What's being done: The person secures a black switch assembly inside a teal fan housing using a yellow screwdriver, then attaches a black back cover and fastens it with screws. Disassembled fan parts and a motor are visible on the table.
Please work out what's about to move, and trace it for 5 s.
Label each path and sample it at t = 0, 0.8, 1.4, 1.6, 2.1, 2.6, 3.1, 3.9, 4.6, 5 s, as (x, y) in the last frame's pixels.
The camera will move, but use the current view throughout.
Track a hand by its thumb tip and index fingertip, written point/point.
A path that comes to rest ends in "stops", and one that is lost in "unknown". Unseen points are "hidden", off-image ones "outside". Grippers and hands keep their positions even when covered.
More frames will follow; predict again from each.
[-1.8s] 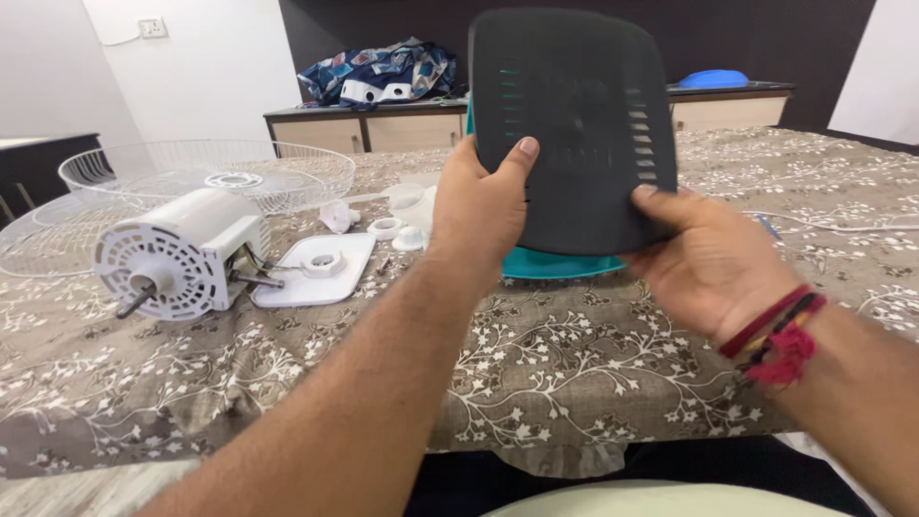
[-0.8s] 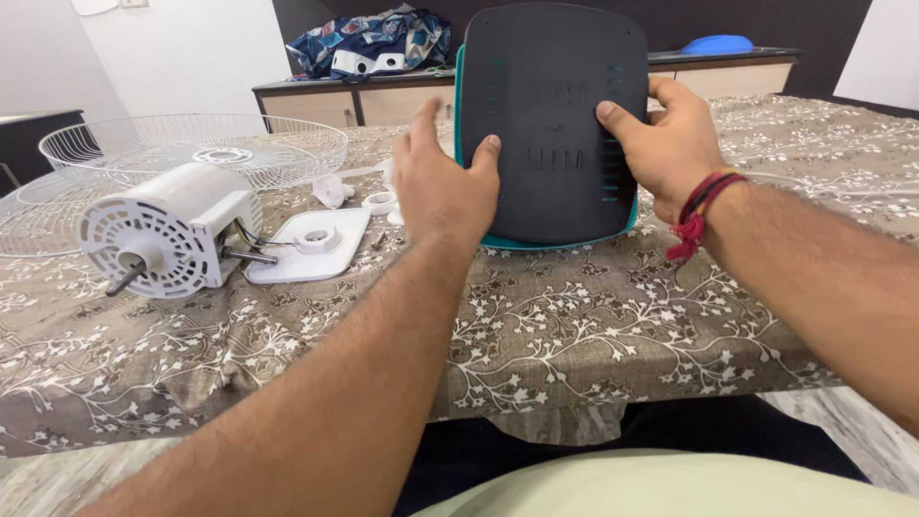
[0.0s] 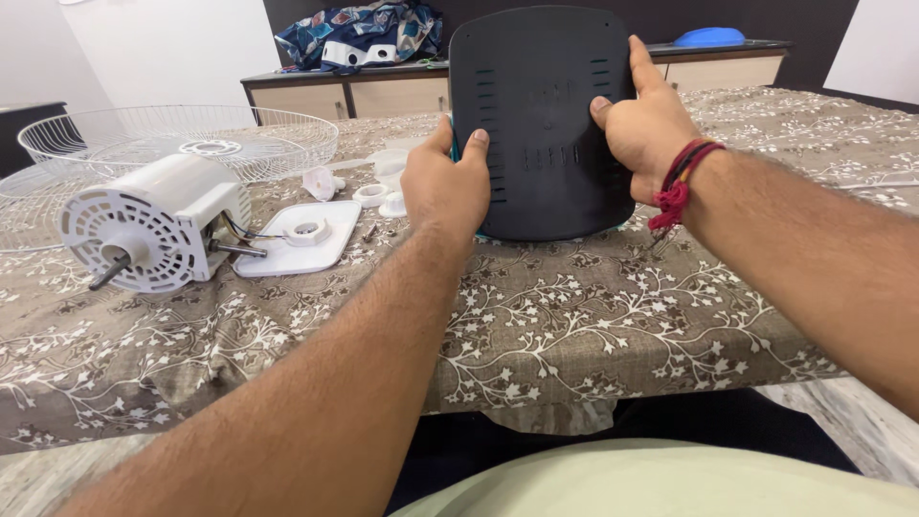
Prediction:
black vented back cover: (544, 124) (545, 121) (551, 113) (574, 103) (555, 65) (547, 125) (552, 118) (544, 119) (538, 125) (535, 131)
teal fan housing: (454, 141) (454, 145) (454, 149) (467, 129) (554, 193) (554, 193) (462, 143) hidden hidden hidden
left hand: (479, 139)/(446, 120) (469, 149)/(460, 120) (478, 152)/(456, 104) (457, 125)/(442, 110) (521, 104)/(514, 117) (459, 59)/(429, 62) (493, 155)/(447, 111) (490, 161)/(440, 98) (482, 161)/(463, 141) (478, 148)/(481, 157)
right hand: (596, 103)/(635, 35) (595, 93)/(599, 57) (602, 33)/(612, 22) outside/(651, 14) (659, 93)/(653, 86) (613, 107)/(613, 81) (628, 125)/(625, 141) (615, 139)/(595, 143) (616, 146)/(588, 150) (614, 150)/(590, 151)

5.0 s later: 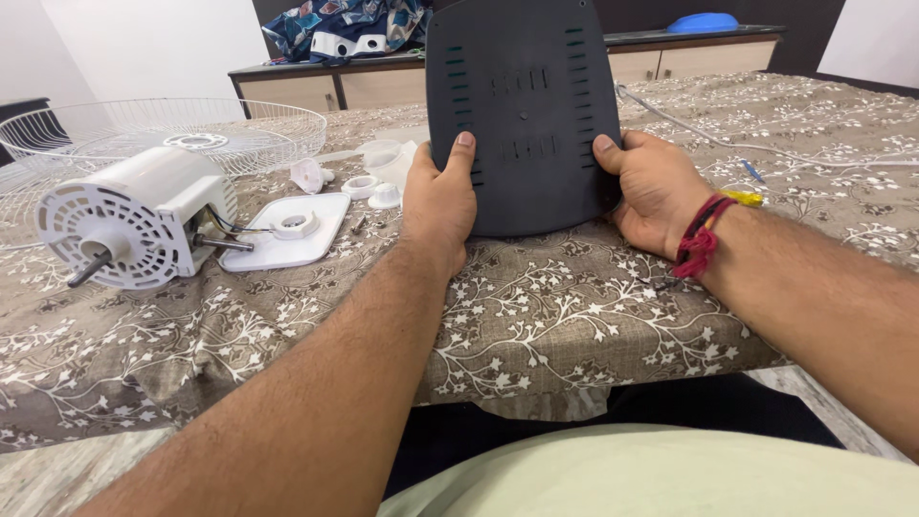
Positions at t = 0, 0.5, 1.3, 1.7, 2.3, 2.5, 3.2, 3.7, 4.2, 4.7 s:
black vented back cover: (523, 115) (531, 111) (528, 113) (538, 90) (520, 128) (522, 128) (520, 128) (523, 128) (520, 128) (535, 129)
teal fan housing: hidden hidden hidden hidden (409, 91) (410, 86) (407, 82) (410, 77) (406, 60) (419, 134)
left hand: (464, 133)/(468, 142) (471, 127)/(474, 138) (467, 130)/(470, 137) (480, 128)/(447, 132) (451, 126)/(418, 97) (454, 126)/(430, 99) (448, 130)/(420, 103) (451, 132)/(422, 110) (450, 135)/(430, 130) (430, 135)/(417, 175)
right hand: (602, 133)/(579, 136) (609, 95)/(570, 106) (612, 1)/(584, 21) (614, 3)/(565, 27) (614, 99)/(594, 114) (617, 86)/(584, 94) (656, 70)/(646, 55) (601, 63)/(581, 67) (546, 181)/(550, 184) (545, 198)/(543, 199)

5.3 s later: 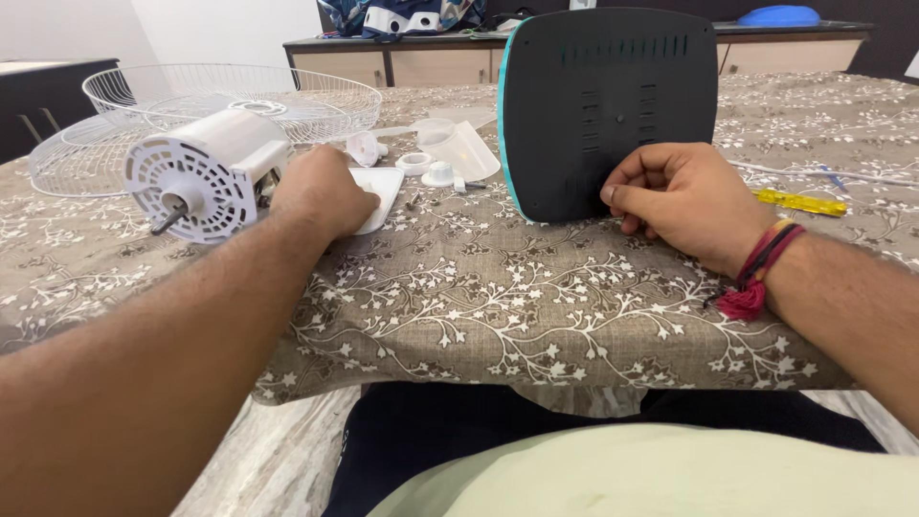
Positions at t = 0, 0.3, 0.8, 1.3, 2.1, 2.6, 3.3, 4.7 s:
white square plastic lid: (370, 200) (370, 200) (370, 200) (370, 200) (370, 200) (370, 200) (364, 201) (390, 208)
left hand: (368, 203)/(347, 179) (376, 204)/(349, 169) (372, 196)/(338, 154) (374, 187)/(347, 165) (351, 185)/(319, 168) (347, 161)/(314, 154) (357, 184)/(327, 162) (379, 181)/(359, 168)
right hand: (609, 196)/(606, 196) (608, 200)/(604, 202) (609, 202)/(605, 204) (609, 204)/(605, 206) (539, 210)/(533, 208) (380, 254)/(402, 221) (384, 266)/(416, 240) (414, 236)/(423, 204)

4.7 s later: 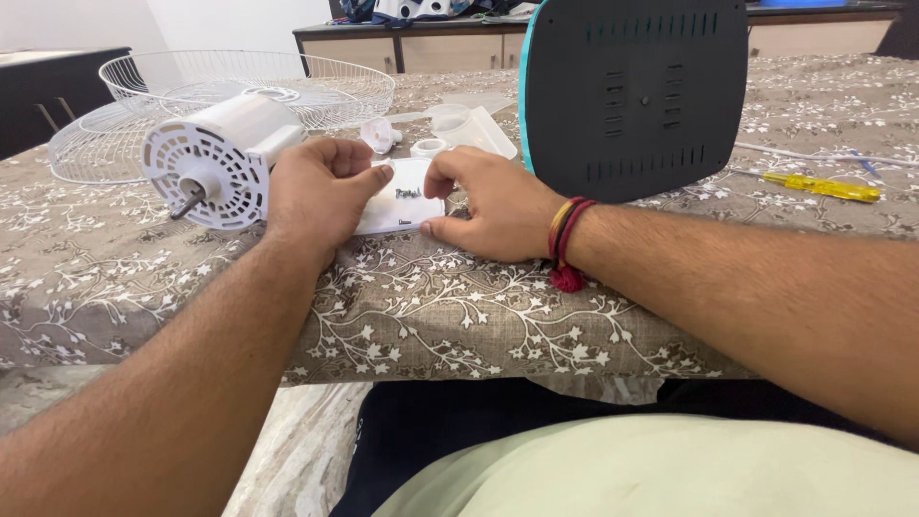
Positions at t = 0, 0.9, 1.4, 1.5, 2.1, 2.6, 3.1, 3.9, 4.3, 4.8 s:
white square plastic lid: (398, 198) (398, 197) (405, 205) (405, 205) (405, 205) (405, 205) (405, 205) (418, 208) (416, 207) (404, 209)
left hand: (387, 171)/(367, 158) (387, 162)/(368, 161) (397, 185)/(368, 175) (396, 185)/(369, 178) (405, 191)/(382, 173) (402, 185)/(379, 171) (412, 184)/(387, 169) (414, 200)/(391, 171) (414, 203)/(391, 171) (407, 192)/(386, 178)
right hand: (423, 227)/(431, 194) (415, 252)/(419, 214) (442, 210)/(427, 215) (448, 203)/(423, 208) (453, 212)/(441, 161) (442, 209)/(444, 205) (449, 214)/(435, 213) (442, 211)/(436, 176) (439, 231)/(436, 189) (408, 239)/(412, 225)

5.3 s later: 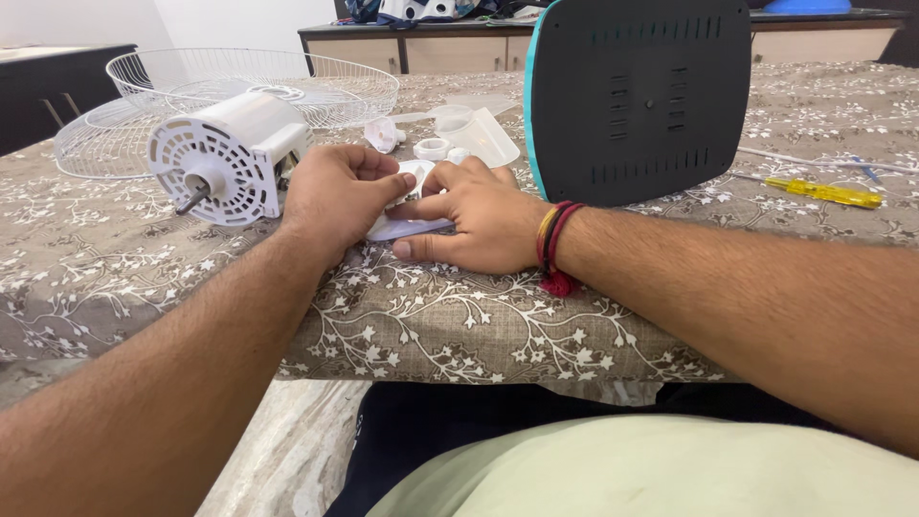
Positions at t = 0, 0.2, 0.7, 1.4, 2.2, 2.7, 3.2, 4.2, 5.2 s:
left hand: (408, 183)/(392, 179) (406, 181)/(387, 173) (393, 170)/(386, 162) (419, 207)/(398, 175) (417, 206)/(395, 164) (396, 178)/(374, 160) (388, 177)/(374, 178) (407, 190)/(373, 171) (400, 189)/(365, 172)
right hand: (400, 256)/(400, 226) (402, 251)/(414, 216) (396, 261)/(392, 221) (429, 238)/(448, 206) (437, 210)/(424, 170) (434, 214)/(431, 171) (439, 215)/(438, 194) (441, 217)/(445, 158) (439, 214)/(443, 182)

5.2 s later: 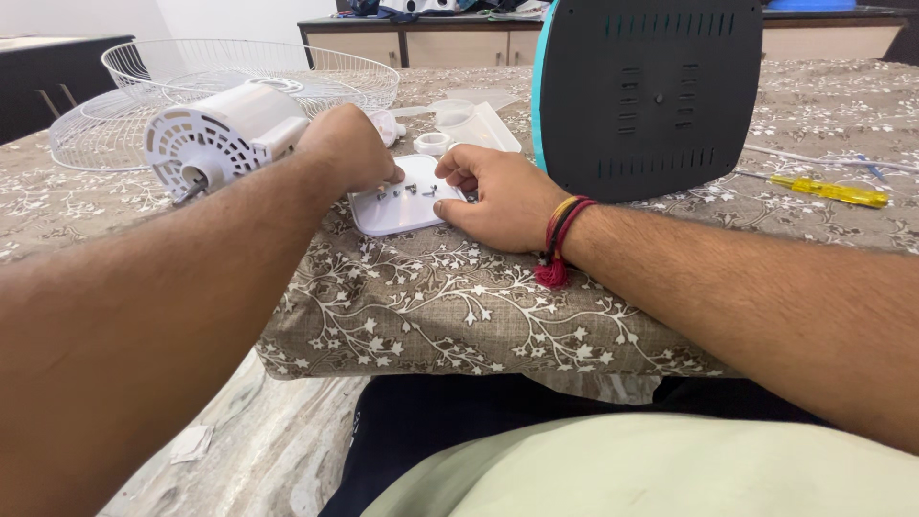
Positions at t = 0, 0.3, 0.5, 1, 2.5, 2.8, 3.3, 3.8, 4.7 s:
small metal screw: hidden hidden hidden (495, 162) (562, 191) (569, 178) (564, 180) (562, 193) (558, 192)
left hand: (401, 183)/(365, 166) (386, 181)/(369, 173) (397, 160)/(387, 158) (483, 162)/(478, 167) (565, 178)/(558, 191) (562, 173)/(556, 191) (548, 172)/(530, 172) (550, 174)/(524, 171) (553, 185)/(527, 171)
right hand: (440, 208)/(444, 177) (440, 209)/(446, 175) (446, 204)/(450, 155) (513, 167)/(498, 126) (565, 191)/(558, 193) (574, 177)/(563, 189) (576, 183)/(565, 177) (572, 192)/(564, 192) (567, 193)/(573, 197)

